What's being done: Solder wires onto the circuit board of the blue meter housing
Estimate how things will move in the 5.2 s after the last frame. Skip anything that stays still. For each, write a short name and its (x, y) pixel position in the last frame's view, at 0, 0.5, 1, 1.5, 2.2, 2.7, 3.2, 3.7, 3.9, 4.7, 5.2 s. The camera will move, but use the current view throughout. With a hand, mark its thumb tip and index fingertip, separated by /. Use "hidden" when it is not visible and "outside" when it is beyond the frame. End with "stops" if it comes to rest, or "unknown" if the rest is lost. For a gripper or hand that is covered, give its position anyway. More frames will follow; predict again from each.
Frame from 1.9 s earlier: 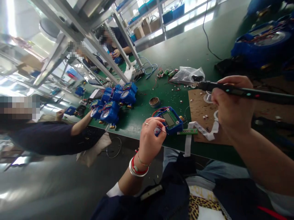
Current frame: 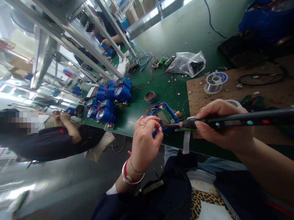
black soldering iron: (219, 122) (217, 124) (216, 127) (216, 131) (222, 127) (216, 125) (220, 123) (217, 126) (216, 128) (235, 120) (238, 113)
right hand: (193, 123)/(201, 121) (192, 124)/(199, 123) (192, 126)/(197, 125) (191, 128)/(197, 129) (195, 126)/(202, 124) (192, 125)/(198, 124) (193, 123)/(200, 123) (193, 126)/(198, 124) (193, 125)/(197, 125) (204, 119)/(212, 115) (211, 110)/(216, 109)

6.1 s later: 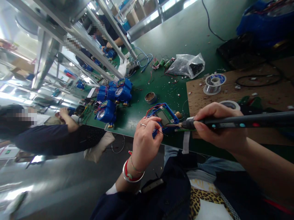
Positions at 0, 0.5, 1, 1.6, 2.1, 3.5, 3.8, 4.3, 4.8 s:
black soldering iron: (216, 123) (214, 128) (222, 127) (217, 123) (222, 121) (214, 129) (214, 129) (225, 125) (231, 119)
right hand: (191, 123)/(198, 123) (191, 127)/(197, 126) (196, 126)/(200, 123) (192, 122)/(198, 122) (198, 119)/(203, 120) (190, 127)/(197, 128) (190, 127)/(196, 127) (198, 123)/(203, 121) (204, 117)/(210, 114)

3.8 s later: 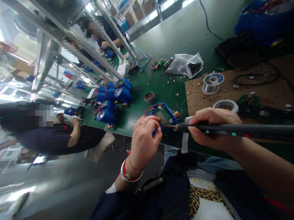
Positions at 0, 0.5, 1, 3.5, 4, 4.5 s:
black soldering iron: (210, 129) (221, 125) (226, 119) hidden hidden hidden
thin red and coloured meter wires: (158, 130) (158, 130) (158, 130) (150, 124) (149, 122) (150, 119)
left hand: (158, 128)/(160, 130) (158, 128)/(160, 130) (157, 129)/(160, 131) (149, 131)/(148, 121) (154, 130)/(155, 131) (155, 127)/(156, 128)
right hand: (188, 127)/(193, 127) (195, 123)/(200, 121) (201, 116)/(206, 114) unknown

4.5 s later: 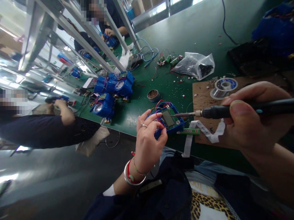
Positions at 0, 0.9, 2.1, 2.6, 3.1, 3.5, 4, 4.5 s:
black soldering iron: hidden (233, 118) (231, 118) (246, 114) (251, 104) (254, 96) (254, 91) outside
thin red and coloured meter wires: (158, 120) (162, 119) (163, 118) (163, 118) (163, 118) (164, 118) (164, 114) (164, 114)
left hand: (163, 129)/(165, 131) (165, 129)/(167, 130) (165, 129)/(168, 130) (166, 129)/(167, 130) (165, 129)/(168, 130) (165, 130)/(167, 132) (149, 136)/(144, 122) (143, 129)/(144, 119)

